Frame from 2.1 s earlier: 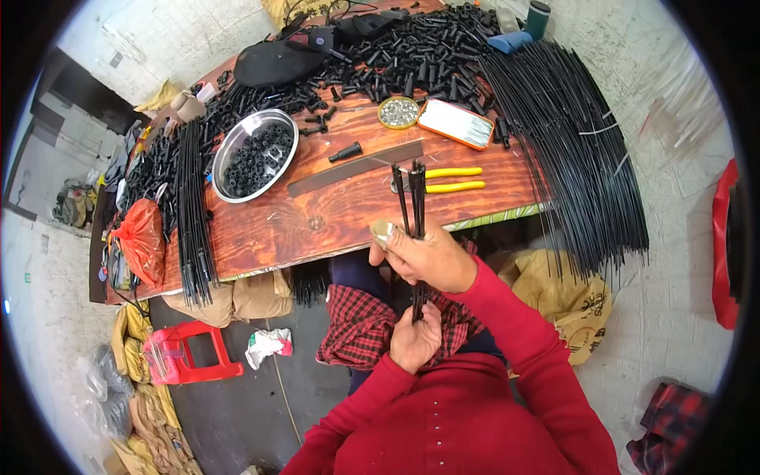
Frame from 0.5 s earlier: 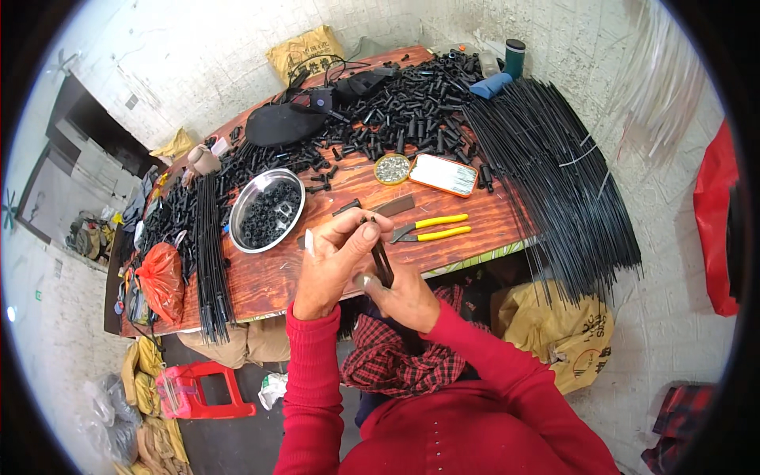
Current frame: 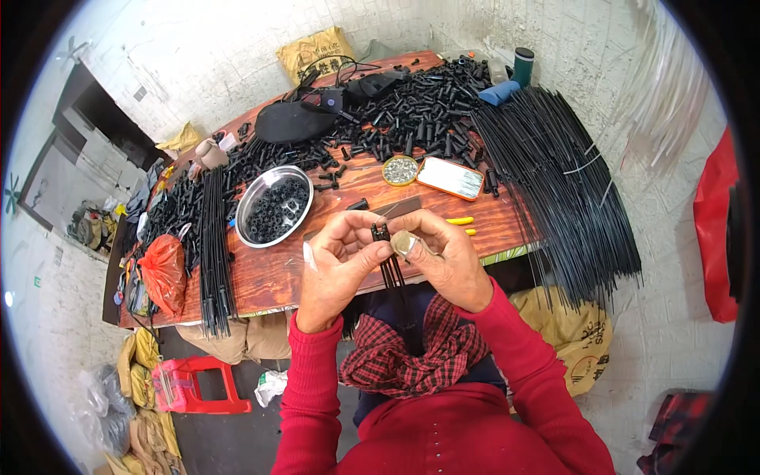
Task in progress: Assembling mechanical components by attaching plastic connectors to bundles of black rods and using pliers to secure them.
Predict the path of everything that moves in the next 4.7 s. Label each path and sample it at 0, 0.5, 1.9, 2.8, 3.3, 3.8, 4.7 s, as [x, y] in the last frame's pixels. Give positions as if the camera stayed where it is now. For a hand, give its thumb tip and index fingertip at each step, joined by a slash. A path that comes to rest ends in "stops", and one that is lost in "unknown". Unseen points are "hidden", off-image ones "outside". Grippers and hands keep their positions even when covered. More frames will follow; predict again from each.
bundle of black rods: [393, 279] [399, 290] [398, 290] [385, 313] [395, 298] [396, 286] [396, 282]
left hand: [389, 246]/[379, 222] [397, 252]/[380, 210] [384, 253]/[381, 242] [385, 296]/[368, 296] [388, 269]/[371, 271] [347, 205]/[339, 180] [302, 203]/[298, 201]
right hand: [398, 241]/[391, 230] [400, 239]/[390, 233] [410, 237]/[399, 237] [396, 299]/[380, 287] [399, 267]/[389, 253] [407, 251]/[398, 250] [408, 251]/[400, 243]

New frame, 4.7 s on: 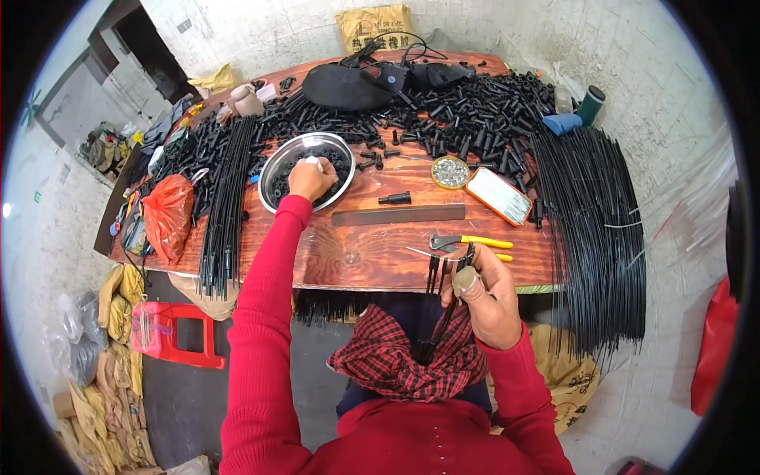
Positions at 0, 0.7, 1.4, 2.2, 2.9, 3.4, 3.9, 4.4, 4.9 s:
bundle of black rods: [439, 304] [411, 301] [410, 298] [409, 295] [411, 298] [414, 303] [418, 309] stops
round black plastic connector: hidden [384, 215] [396, 215] [400, 224] [405, 241] [405, 248] [411, 245] [413, 252] [411, 254]
left hand: [333, 178]/[328, 174] [373, 222]/[394, 200] [378, 220]/[401, 196] [380, 218]/[400, 204] [390, 238]/[395, 223] [385, 254]/[399, 229] [402, 270]/[408, 219] [405, 270]/[402, 228] [397, 268]/[400, 232]
right hand: [466, 278]/[450, 261] [429, 271]/[413, 263] [422, 265]/[407, 261] [420, 263]/[408, 256] [409, 265]/[402, 253] [418, 264]/[407, 266] [421, 261]/[408, 261] [426, 267]/[406, 260] [423, 263]/[415, 270]

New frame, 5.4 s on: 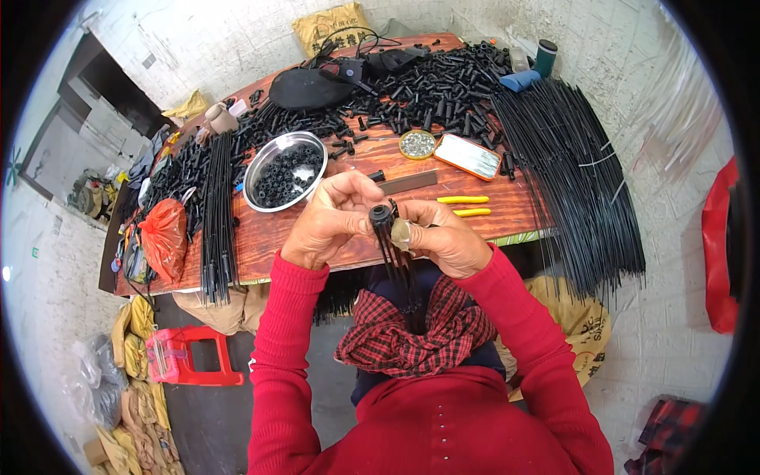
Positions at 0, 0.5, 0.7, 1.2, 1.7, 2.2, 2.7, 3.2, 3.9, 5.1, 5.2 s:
bundle of black rods: [399, 267] [389, 249] [384, 250] [378, 247] [377, 252] [389, 247] [393, 243] [393, 244] [393, 240] [393, 249] [395, 250]
round black plastic connector: [380, 215] [363, 193] [355, 193] [351, 198] [350, 197] [367, 194] [378, 193] [375, 193] [373, 181] stops
yellow-handled pliers: [455, 207] hidden hidden hidden hidden hidden hidden hidden [447, 208] [445, 177] [442, 174]
left hand: [370, 222]/[378, 185] [367, 210]/[364, 182] [362, 209]/[359, 183] [350, 210]/[350, 183] [363, 210]/[362, 176] [381, 207]/[381, 174] [392, 204]/[395, 179] [390, 203]/[392, 178] [367, 189]/[392, 184] [384, 189]/[396, 173] [386, 190]/[398, 172]
right hand: [394, 224]/[384, 230] [372, 216]/[373, 211] [367, 223]/[367, 218] [371, 219]/[375, 224] [361, 223]/[386, 235] [394, 220]/[398, 191] [411, 191]/[408, 196] [412, 199]/[405, 201] [467, 227]/[471, 206] [485, 185]/[459, 165] [483, 180]/[458, 160]

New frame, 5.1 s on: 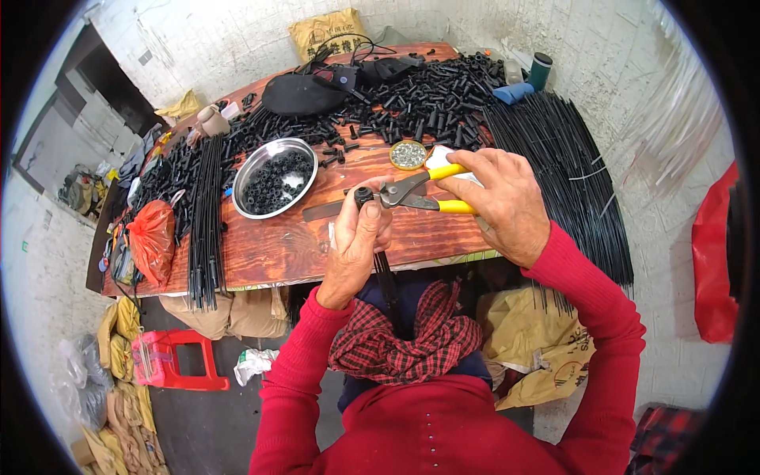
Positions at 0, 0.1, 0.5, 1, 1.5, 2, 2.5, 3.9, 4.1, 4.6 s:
bundle of black rods: [381, 261] [383, 261] [385, 263] [386, 266] [385, 266] [391, 270] [390, 271] [367, 266] [359, 259] [356, 251]
round black plastic connector: [363, 196] [365, 196] [370, 197] [380, 205] [374, 203] [386, 208] [388, 212] [343, 210] [333, 208] [331, 204]
yellow-handled pliers: [435, 190] [432, 187] [437, 186] [453, 231] [441, 215] [454, 240] [456, 233] [424, 159] [406, 154] [401, 161]
left hand: [373, 200]/[386, 185] [375, 202]/[387, 183] [381, 202]/[393, 190] [383, 211]/[400, 186] [381, 208]/[398, 190] [391, 215]/[411, 196] [389, 220]/[410, 197] [333, 215]/[364, 194] [326, 213]/[356, 196] [322, 208]/[354, 195]
right hand: [474, 198]/[449, 178] [473, 193]/[449, 173] [475, 188]/[470, 173] [457, 226]/[479, 255] [459, 246]/[457, 203] [476, 227]/[462, 268] [483, 239]/[472, 245] [424, 179]/[431, 177] [419, 159]/[420, 155] [419, 160]/[421, 155]

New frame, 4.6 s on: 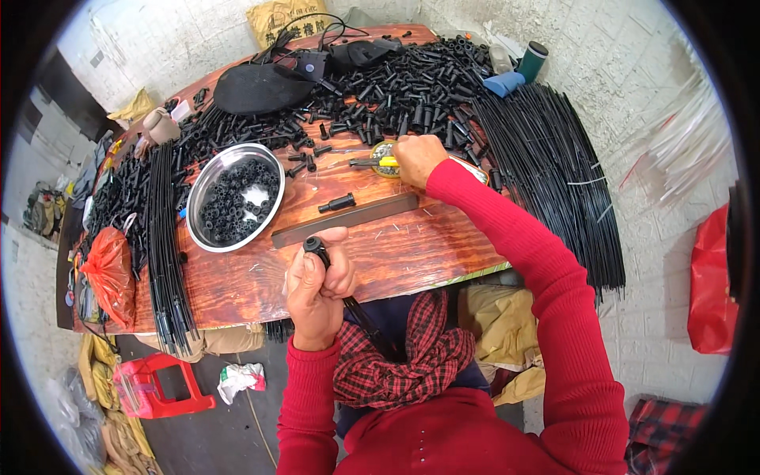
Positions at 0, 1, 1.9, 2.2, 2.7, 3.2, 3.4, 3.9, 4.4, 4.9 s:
bundle of black rods: [353, 305] [352, 297] [382, 319] [380, 338] [387, 349] [393, 348] [391, 348] [390, 338] [392, 348] [396, 344]
round black plastic connector: [313, 246] [314, 239] [357, 247] [352, 265] [362, 277] [370, 276] [368, 276] [364, 264] [364, 276] [373, 272]
yellow-handled pliers: [382, 163] [376, 158] [426, 193] [421, 224] [454, 236] [438, 262] [444, 252] [420, 292] [450, 251] [448, 250]
left hand: [303, 255]/[340, 229] [306, 249]/[340, 224] [383, 252]/[390, 239] [381, 269]/[386, 264] [388, 285]/[393, 281] [400, 286]/[400, 274] [400, 286]/[396, 278] [398, 286]/[395, 267] [399, 282]/[399, 284] [394, 281]/[400, 260]
right hand: [403, 162]/[405, 156] [393, 163]/[398, 155] [404, 220]/[403, 228] [404, 263]/[399, 254] [424, 279]/[411, 269] [424, 295]/[417, 267] [427, 298]/[418, 267] [431, 289]/[434, 269] [435, 289]/[432, 268] [427, 283]/[425, 264]

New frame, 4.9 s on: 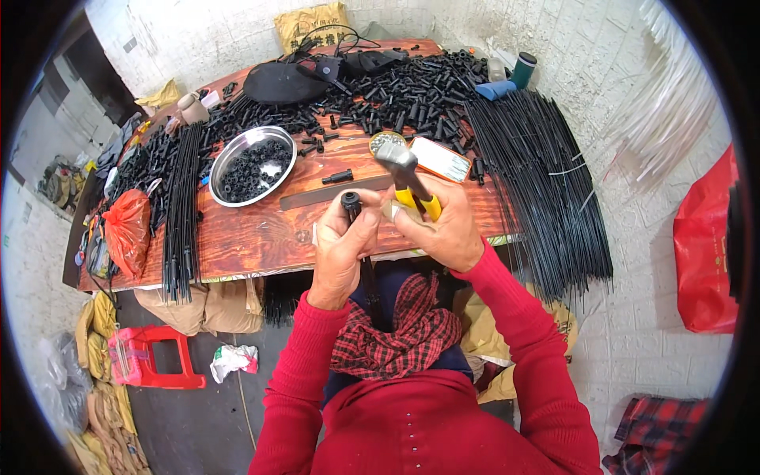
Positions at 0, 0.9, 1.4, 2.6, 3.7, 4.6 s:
yellow-handled pliers: [411, 188] [409, 177] [409, 178] [405, 181] [408, 175] [388, 196]
left hand: [366, 206]/[375, 198] [354, 205]/[378, 182] [356, 206]/[377, 182] [361, 210]/[366, 182] stops
right hand: [394, 213]/[393, 199] [386, 200]/[379, 199] [382, 205]/[380, 196] [378, 205]/[375, 194] [382, 203]/[372, 196] [379, 205]/[380, 186]

